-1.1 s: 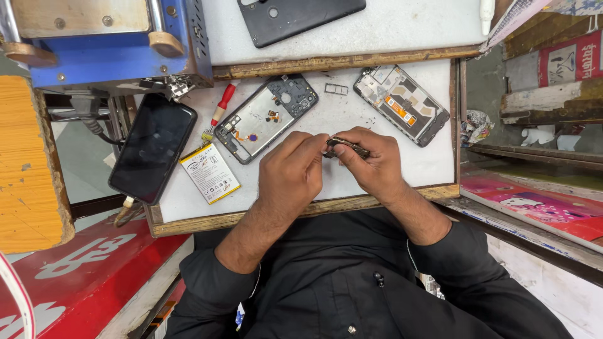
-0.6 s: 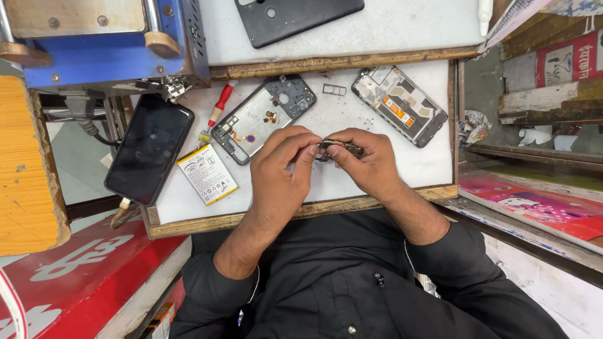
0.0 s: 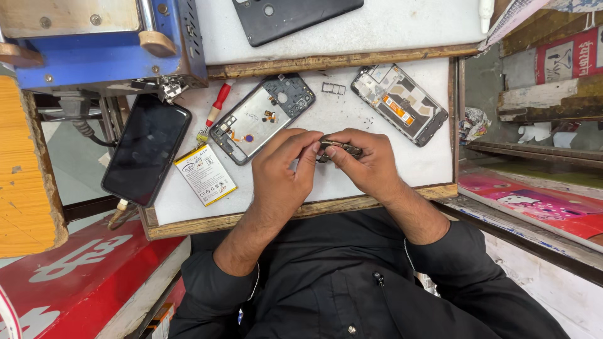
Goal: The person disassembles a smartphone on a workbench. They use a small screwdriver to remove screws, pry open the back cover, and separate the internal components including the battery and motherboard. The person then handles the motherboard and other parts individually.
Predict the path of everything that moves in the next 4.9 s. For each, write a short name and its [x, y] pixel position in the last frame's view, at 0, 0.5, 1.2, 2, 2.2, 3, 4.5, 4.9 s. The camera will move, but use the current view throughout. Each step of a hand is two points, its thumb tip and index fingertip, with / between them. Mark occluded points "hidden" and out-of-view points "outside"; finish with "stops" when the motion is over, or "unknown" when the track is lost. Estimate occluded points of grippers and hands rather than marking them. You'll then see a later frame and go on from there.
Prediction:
small phone motherboard: [339, 149] [339, 150] [339, 150] [337, 152] [336, 153] [341, 149] [339, 132] [336, 134]
small thin metal blade: hidden hidden hidden hidden hidden [314, 156] [298, 135] [311, 147]
left hand: [316, 142]/[318, 133] [316, 144]/[318, 135] [316, 140]/[325, 136] [321, 145]/[323, 144] [319, 149]/[322, 147] [309, 162]/[311, 149] [296, 143]/[293, 131] [307, 151]/[306, 145]
right hand: [328, 150]/[324, 143] [328, 150]/[323, 144] [330, 149]/[324, 144] [329, 153]/[323, 150] [327, 157]/[323, 153] [345, 146]/[337, 140] [352, 132]/[344, 102] [351, 131]/[341, 98]

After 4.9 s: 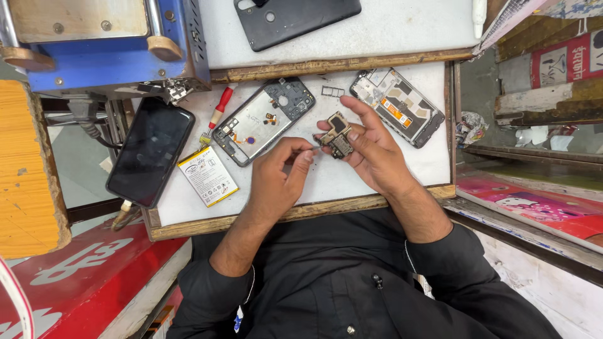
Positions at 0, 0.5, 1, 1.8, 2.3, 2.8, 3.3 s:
small thin metal blade: [313, 148] [293, 138] [314, 147] [313, 144] [313, 157] hidden hidden
left hand: [308, 152]/[307, 146] [291, 144]/[291, 137] [309, 152]/[311, 143] [312, 152]/[311, 139] [315, 161]/[312, 150] [321, 154]/[321, 145] [320, 149]/[319, 137]
right hand: [352, 133]/[342, 101] [336, 148]/[341, 119] [350, 134]/[353, 122] [338, 142]/[334, 131] [341, 139]/[335, 124] stops

